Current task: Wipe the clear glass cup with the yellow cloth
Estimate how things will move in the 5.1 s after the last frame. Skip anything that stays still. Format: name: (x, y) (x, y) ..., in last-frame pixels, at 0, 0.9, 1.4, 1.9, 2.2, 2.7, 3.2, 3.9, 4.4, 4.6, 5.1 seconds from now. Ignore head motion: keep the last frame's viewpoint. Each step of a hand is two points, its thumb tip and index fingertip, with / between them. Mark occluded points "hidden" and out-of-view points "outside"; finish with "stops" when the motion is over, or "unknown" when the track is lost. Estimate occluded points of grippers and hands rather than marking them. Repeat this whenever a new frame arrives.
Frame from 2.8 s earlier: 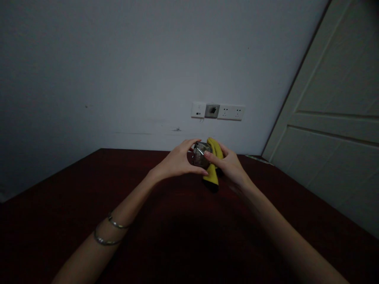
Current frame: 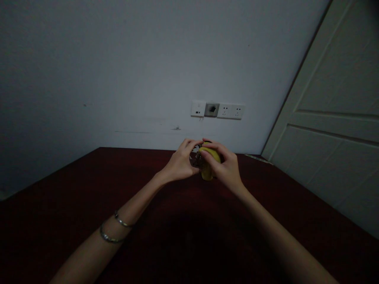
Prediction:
yellow cloth: (210, 160) (208, 157) (213, 160) (207, 158) (209, 162) (213, 163) (211, 164) (209, 162) (207, 167) (208, 167) (210, 165)
left hand: (201, 167)/(205, 144) (204, 167)/(200, 142) (208, 166)/(203, 147) (204, 169)/(202, 147) (205, 170)/(200, 148) (208, 171)/(202, 147) (208, 170)/(204, 148) (205, 161)/(202, 158) (204, 174)/(202, 155) (204, 173)/(200, 149) (206, 172)/(204, 144)
right hand: (204, 152)/(202, 147) (202, 160)/(199, 153) (209, 153)/(206, 148) (200, 160)/(196, 154) (203, 154)/(201, 150) (208, 150)/(205, 146) (214, 145)/(207, 144) (198, 162)/(206, 141) (199, 160)/(199, 148) (203, 152)/(200, 147) (207, 151)/(202, 145)

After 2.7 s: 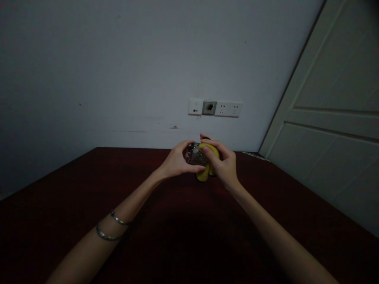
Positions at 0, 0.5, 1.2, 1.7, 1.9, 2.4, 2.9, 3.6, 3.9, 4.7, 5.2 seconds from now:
left hand: (205, 169)/(199, 145) (204, 167)/(200, 146) (201, 158)/(199, 156) (200, 172)/(199, 153) (200, 171)/(196, 147) (203, 169)/(201, 142) (203, 170)/(202, 142) (203, 172)/(202, 145) (205, 173)/(203, 143) (206, 164)/(199, 141) (205, 165)/(199, 140)
right hand: (204, 148)/(201, 144) (209, 143)/(203, 142) (195, 160)/(202, 139) (195, 157)/(196, 146) (199, 150)/(196, 145) (203, 149)/(198, 143) (204, 146)/(199, 141) (201, 148)/(197, 143) (205, 142)/(201, 141) (205, 148)/(199, 141) (204, 150)/(198, 142)

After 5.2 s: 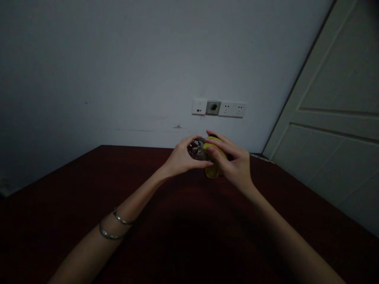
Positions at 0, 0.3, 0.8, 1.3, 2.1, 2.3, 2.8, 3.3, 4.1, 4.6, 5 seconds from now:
left hand: (210, 165)/(204, 139) (209, 164)/(201, 139) (209, 166)/(204, 140) (212, 166)/(206, 142) (208, 150)/(206, 154) (205, 153)/(207, 154) (209, 171)/(204, 151) (207, 166)/(199, 139) (205, 166)/(205, 137) stops
right hand: (209, 149)/(204, 141) (210, 146)/(204, 139) (212, 143)/(207, 138) (212, 148)/(208, 140) (193, 170)/(207, 135) (194, 167)/(207, 135) (199, 156)/(209, 136) (206, 153)/(206, 137) (211, 143)/(209, 134) (212, 143)/(210, 135) (207, 150)/(203, 140)

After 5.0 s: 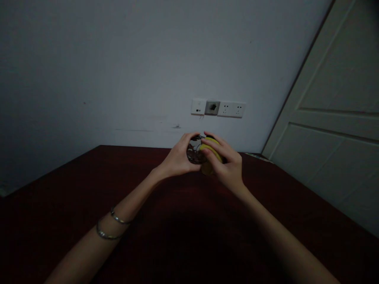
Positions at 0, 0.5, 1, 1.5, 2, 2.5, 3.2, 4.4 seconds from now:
left hand: (201, 165)/(202, 136) (199, 163)/(202, 136) (202, 165)/(201, 137) (206, 164)/(199, 138) (205, 164)/(198, 139) (207, 163)/(200, 141) (209, 165)/(199, 139) (207, 172)/(203, 143)
right hand: (205, 150)/(201, 140) (202, 155)/(196, 146) (203, 153)/(199, 144) (206, 151)/(201, 142) (204, 154)/(197, 146) (206, 152)/(200, 143) (215, 143)/(211, 135) (203, 150)/(198, 143)

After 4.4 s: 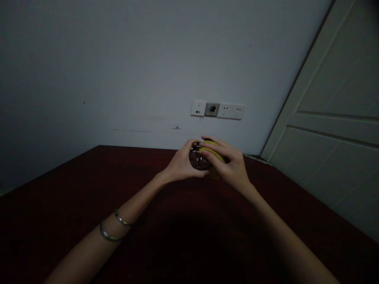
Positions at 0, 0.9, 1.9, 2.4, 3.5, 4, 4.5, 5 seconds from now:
clear glass cup: (199, 157) (199, 150) (201, 152) (202, 153) (198, 156) (195, 153) (195, 152) (196, 150)
left hand: (208, 174)/(204, 145) (210, 157)/(206, 149) (209, 172)/(205, 140) (209, 173)/(208, 138) (207, 171)/(206, 140) (208, 168)/(206, 144) (210, 167)/(206, 145) (210, 162)/(205, 146)
right hand: (204, 152)/(199, 145) (202, 178)/(209, 134) (220, 144)/(208, 134) (218, 143)/(212, 137) (206, 154)/(200, 149) (206, 156)/(199, 151) (206, 154)/(200, 149) (208, 154)/(202, 147)

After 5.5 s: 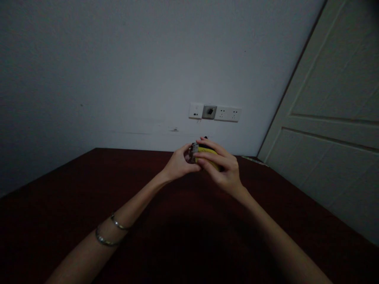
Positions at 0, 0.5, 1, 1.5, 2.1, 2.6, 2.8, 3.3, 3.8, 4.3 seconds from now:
clear glass cup: (191, 153) (193, 155) (197, 158) (199, 153) (202, 159) (199, 156) stops
yellow cloth: (207, 154) (202, 153) (211, 153) (212, 155) (211, 164) (210, 164) (209, 154) (210, 156) (210, 155) (212, 160)
left hand: (205, 168)/(202, 148) (204, 168)/(201, 146) (210, 171)/(204, 153) (206, 151)/(206, 154) (201, 179)/(200, 146) (207, 175)/(205, 147) stops
right hand: (201, 161)/(194, 156) (197, 161)/(190, 156) (204, 152)/(199, 147) (195, 169)/(208, 135) (197, 157)/(205, 142) (210, 146)/(205, 139) (205, 157)/(199, 146) (205, 156)/(200, 147) (206, 153)/(200, 145) (209, 149)/(203, 142)

